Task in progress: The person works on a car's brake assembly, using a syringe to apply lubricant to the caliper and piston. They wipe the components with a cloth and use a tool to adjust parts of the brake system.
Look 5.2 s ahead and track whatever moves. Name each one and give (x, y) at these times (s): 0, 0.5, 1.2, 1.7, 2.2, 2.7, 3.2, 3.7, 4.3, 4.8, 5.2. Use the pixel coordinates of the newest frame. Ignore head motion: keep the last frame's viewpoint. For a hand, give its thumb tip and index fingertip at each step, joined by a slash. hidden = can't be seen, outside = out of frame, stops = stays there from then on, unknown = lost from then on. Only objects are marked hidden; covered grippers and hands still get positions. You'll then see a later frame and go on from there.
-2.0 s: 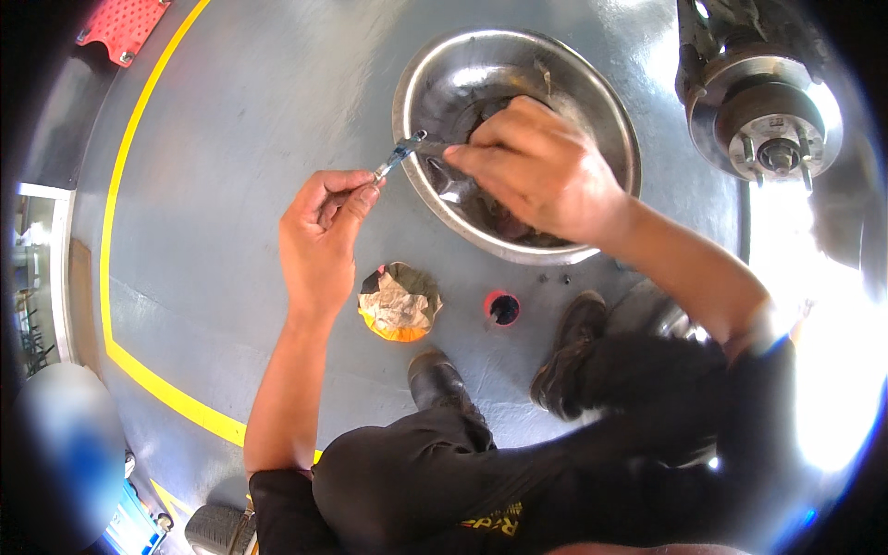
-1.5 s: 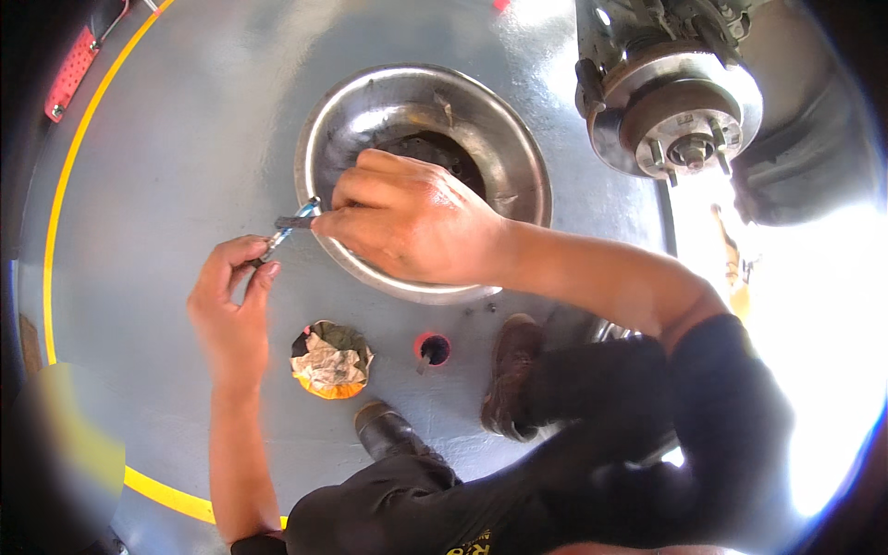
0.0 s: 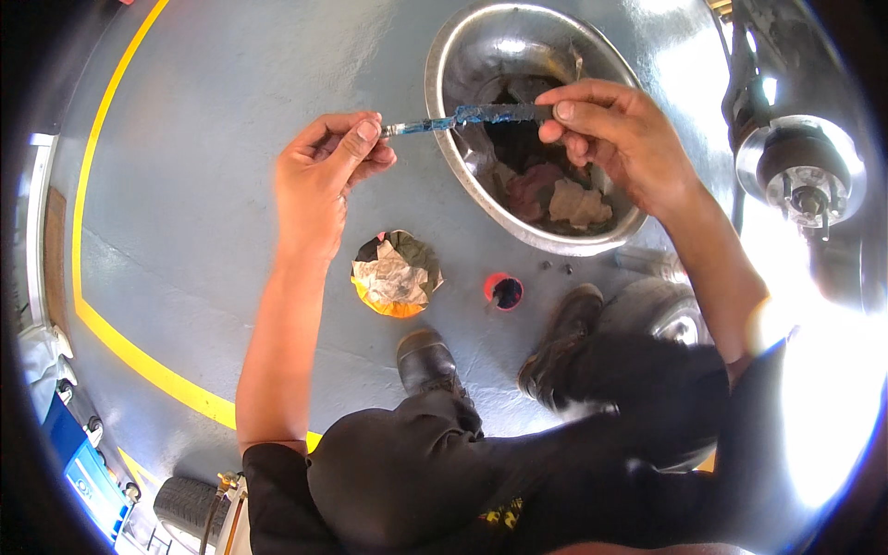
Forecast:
metal caliper slide pin: (420, 126) (423, 135) (448, 141) (435, 116) (532, 111) (687, 25) (721, 53) (736, 63) (731, 69) (729, 74) (733, 77)
flat metal grease applicator: (505, 112) (492, 122) (488, 129) (511, 255) (521, 280) (528, 296) stops
left hand: (370, 125)/(376, 121) (373, 117)/(387, 131) (399, 121)/(407, 138) (398, 138)/(395, 119) (497, 109)/(489, 89) outside (716, 13)/(729, 34) (738, 37)/(750, 56) (738, 51)/(743, 68) (743, 57)/(741, 75) (751, 57)/(749, 69)
right hand: (561, 107)/(538, 97) (550, 138)/(536, 123) (544, 138)/(530, 124) (556, 241)/(534, 238) (522, 312)/(521, 307) (604, 322)/(595, 302) (645, 297)/(627, 271) (653, 295)/(637, 266) (653, 295)/(637, 267) (660, 290)/(646, 263) (649, 281)/(636, 257)

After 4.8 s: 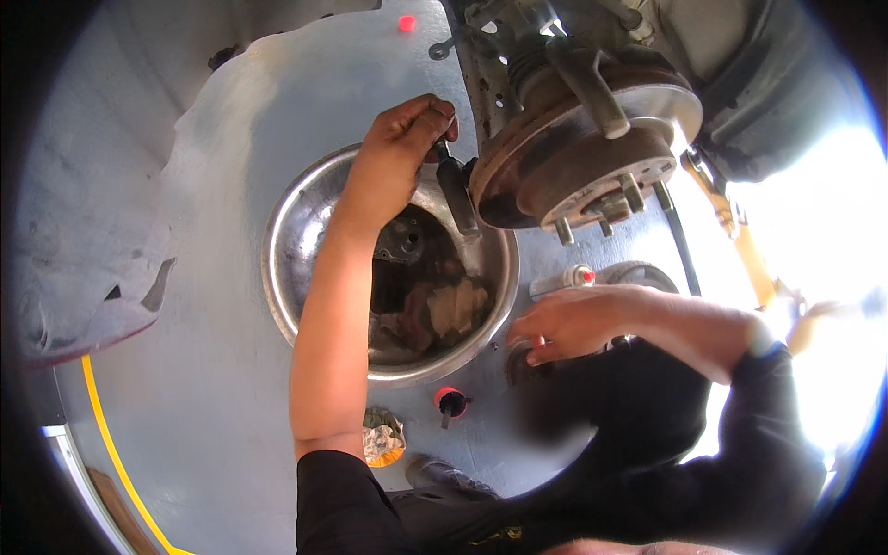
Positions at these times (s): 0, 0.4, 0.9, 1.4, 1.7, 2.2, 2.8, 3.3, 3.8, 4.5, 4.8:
metal caliper slide pin: (443, 147) (451, 142) (468, 129) (434, 121) (458, 131) (460, 143) (452, 147) (452, 133) (455, 148) stops
left hand: (443, 111)/(457, 129) (452, 96)/(465, 105) (482, 72)/(478, 99) (417, 43)/(423, 86) (463, 74)/(474, 87) (468, 121)/(481, 109) (460, 129)/(473, 107) (464, 86)/(474, 104) (462, 103)/(466, 132) (448, 106)/(464, 124) (458, 103)/(468, 129)
right hand: (532, 362)/(516, 339) (524, 356)/(508, 337) (518, 359)/(501, 337) (512, 364)/(493, 343) (518, 366)/(503, 345) (510, 370)/(491, 346) (530, 341)/(514, 322) (527, 343)/(511, 326) (525, 345)/(508, 326) (529, 341)/(509, 324) (536, 342)/(517, 324)

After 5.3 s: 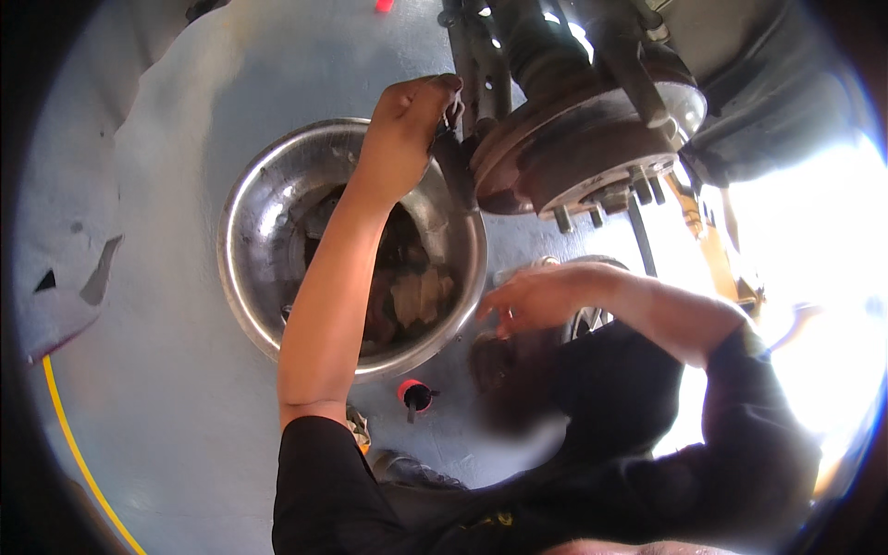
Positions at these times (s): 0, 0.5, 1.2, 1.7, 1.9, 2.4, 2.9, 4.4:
metal caliper slide pin: (443, 128) (426, 121) (432, 120) (425, 125) (419, 92) (417, 99) (423, 109) (438, 126)
left hand: (448, 82)/(454, 111) (429, 67)/(432, 98) (437, 94)/(446, 94) (437, 79)/(438, 115) (420, 51)/(434, 57) (426, 67)/(443, 69) (430, 75)/(448, 72) (445, 81)/(454, 105)

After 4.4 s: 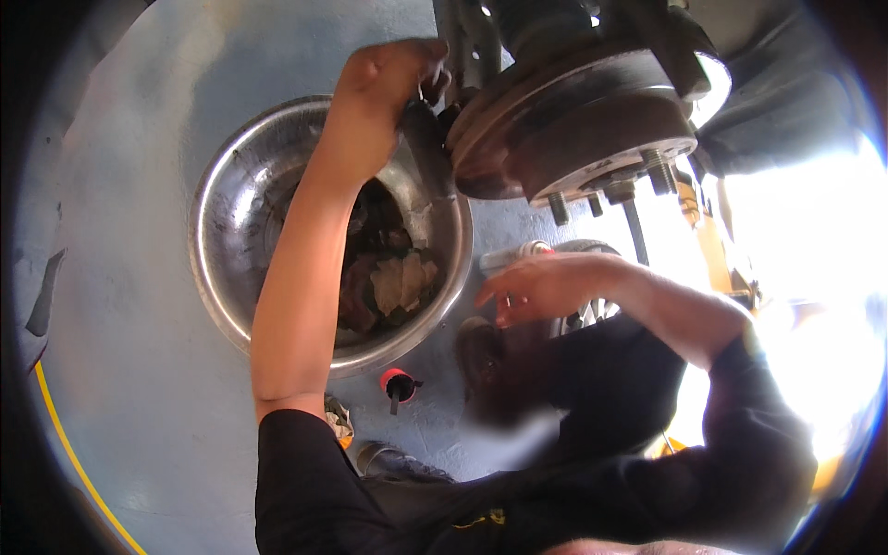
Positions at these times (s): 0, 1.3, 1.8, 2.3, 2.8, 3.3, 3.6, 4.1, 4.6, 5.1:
metal caliper slide pin: (418, 103) (421, 106) (406, 99) (410, 92) (419, 106) (410, 104) (419, 105) (410, 103) (424, 74) hidden
left hand: (426, 51)/(437, 78) (427, 55)/(439, 82) (413, 40)/(428, 74) (421, 50)/(430, 68) (425, 53)/(437, 86) (422, 44)/(439, 69) (430, 49)/(442, 79) (429, 43)/(442, 75) (409, 24)/(434, 79) (405, 54)/(437, 53)
right hand: (505, 321)/(484, 302) (499, 326)/(481, 305) (503, 325)/(484, 306) (502, 323)/(485, 304) (496, 330)/(476, 309) (500, 324)/(476, 307) (497, 328)/(476, 309) (491, 329)/(468, 306) (471, 338)/(444, 316) (415, 49)/(435, 23)

